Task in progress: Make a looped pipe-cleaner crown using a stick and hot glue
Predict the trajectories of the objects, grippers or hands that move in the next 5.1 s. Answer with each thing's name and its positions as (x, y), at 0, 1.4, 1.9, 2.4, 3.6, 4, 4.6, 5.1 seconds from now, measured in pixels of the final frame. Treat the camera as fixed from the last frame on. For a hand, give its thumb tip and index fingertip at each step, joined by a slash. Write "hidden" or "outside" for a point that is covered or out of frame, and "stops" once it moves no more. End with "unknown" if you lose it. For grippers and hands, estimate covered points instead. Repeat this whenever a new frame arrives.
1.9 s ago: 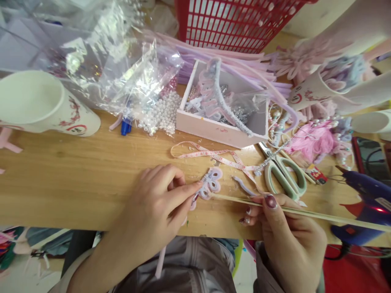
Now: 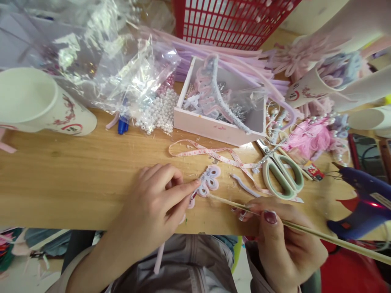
looped pink and blue pipe-cleaner piece: (200, 188) (200, 188) (200, 186) (200, 187) (201, 187) (200, 189) (195, 196) (193, 187)
long wooden stick: (299, 228) (302, 215) (296, 213) (299, 217) (295, 234) (307, 228) (301, 242) (287, 234)
left hand: (186, 189)/(201, 186) (187, 190)/(200, 186) (187, 189)/(199, 188) (187, 188)/(201, 186) (187, 189)/(200, 187) (187, 189)/(199, 184) (180, 196)/(185, 196) (191, 195)/(191, 184)
right hand: (262, 209)/(249, 213) (271, 198)/(256, 202) (250, 189)/(245, 206) (261, 193)/(255, 209) (252, 201)/(260, 237) (273, 209)/(267, 212) (272, 214)/(266, 212) (263, 209)/(249, 205)

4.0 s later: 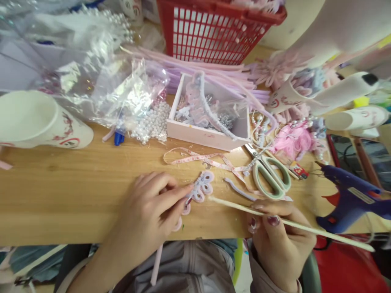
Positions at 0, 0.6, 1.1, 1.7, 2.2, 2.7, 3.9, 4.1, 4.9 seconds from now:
looped pink and blue pipe-cleaner piece: (194, 194) (190, 201) (188, 193) (193, 195) (165, 220) hidden (196, 190) (200, 193) (215, 206)
long wooden stick: (292, 224) (277, 225) (259, 209) (254, 203) (252, 203) (256, 205) (229, 171) stops
left hand: (182, 195)/(193, 190) (176, 202)/(181, 201) (187, 200)/(186, 189) (186, 202)/(184, 203) (150, 228)/(157, 224) unknown
right hand: (261, 208)/(256, 211) (261, 213)/(255, 211) (252, 209)/(240, 206) (264, 222)/(245, 215) (267, 223)/(245, 215) (262, 227)/(241, 210) (233, 196)/(229, 185) (227, 190)/(220, 177) (232, 203)/(225, 207)

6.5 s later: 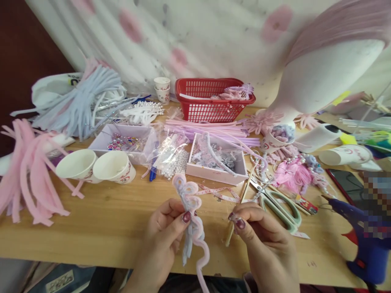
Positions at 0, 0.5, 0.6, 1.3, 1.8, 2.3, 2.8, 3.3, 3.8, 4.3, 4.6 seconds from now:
looped pink and blue pipe-cleaner piece: (192, 215) (182, 215) (168, 206) (149, 213) (133, 231) (143, 220) (142, 222) (148, 255) (167, 240) (168, 246) (159, 240)
left hand: (194, 212)/(186, 212) (179, 207)/(174, 207) (164, 202)/(160, 199) (146, 210)/(144, 209) (122, 234)/(136, 216) (138, 220)/(142, 210) (140, 221)/(143, 211) (147, 252)/(146, 240) (173, 239)/(165, 234) (173, 246)/(163, 238) (163, 236)/(152, 231)
right hand: (234, 216)/(234, 223) (312, 211)/(300, 264) (334, 220)/(307, 262) (248, 214)/(242, 240) (180, 202)/(168, 207) (235, 104)/(258, 129) (178, 191)/(184, 194) (176, 221)/(170, 216) (179, 215)/(179, 218) (206, 208)/(203, 217) (250, 190)/(250, 217)

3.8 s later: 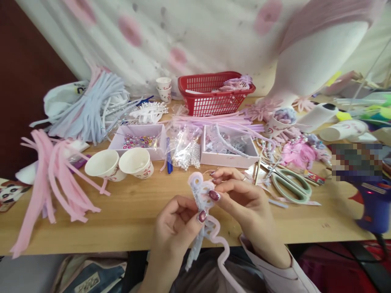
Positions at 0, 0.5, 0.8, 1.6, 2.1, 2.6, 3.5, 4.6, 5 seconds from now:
looped pink and blue pipe-cleaner piece: (205, 213) (207, 218) (198, 214) (210, 220) (213, 223) (212, 222) (215, 238) (219, 241) (221, 241)
left hand: (211, 210)/(199, 211) (213, 215)/(199, 215) (202, 208)/(187, 210) (218, 219)/(200, 216) (219, 220)/(204, 219) (216, 219)/(205, 210) (215, 235)/(204, 238) (222, 245)/(207, 244) (224, 244)/(206, 240)
right hand: (211, 192)/(212, 194) (235, 181)/(233, 190) (271, 161)/(273, 187) (258, 172)/(249, 167) (224, 207)/(215, 204) (222, 206)/(221, 215) (223, 231)/(221, 217) (228, 230)/(225, 224) (233, 228)/(224, 219)

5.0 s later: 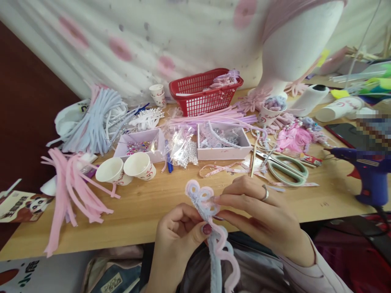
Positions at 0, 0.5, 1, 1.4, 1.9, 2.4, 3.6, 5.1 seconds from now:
looped pink and blue pipe-cleaner piece: (212, 222) (212, 221) (211, 215) (213, 213) (209, 204) (207, 201) (202, 210) (217, 228)
left hand: (214, 223)/(202, 224) (215, 218)/(209, 218) (213, 211)/(207, 212) (208, 213)/(208, 213) (199, 210)/(207, 210) (200, 204)/(202, 204) (199, 200)/(197, 200) (224, 229)/(214, 225)
right hand: (222, 210)/(213, 203) (225, 210)/(218, 205) (220, 210)/(213, 210) (217, 204)/(217, 210) (212, 200)/(212, 205) (212, 202)/(208, 202) (226, 201)/(230, 215) (224, 214)/(226, 211)

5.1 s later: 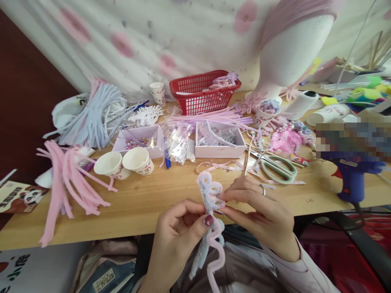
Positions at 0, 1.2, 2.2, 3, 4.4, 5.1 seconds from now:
looped pink and blue pipe-cleaner piece: (211, 214) (209, 209) (209, 203) (203, 183) stops
left hand: (218, 216)/(208, 214) (208, 208)/(201, 207) (216, 198)/(208, 196) (231, 186)/(234, 179) unknown
right hand: (218, 205)/(220, 201) (224, 195)/(221, 188) (250, 182)/(242, 183) (266, 178)/(245, 184) (268, 202)/(266, 204) (308, 235)/(294, 218)

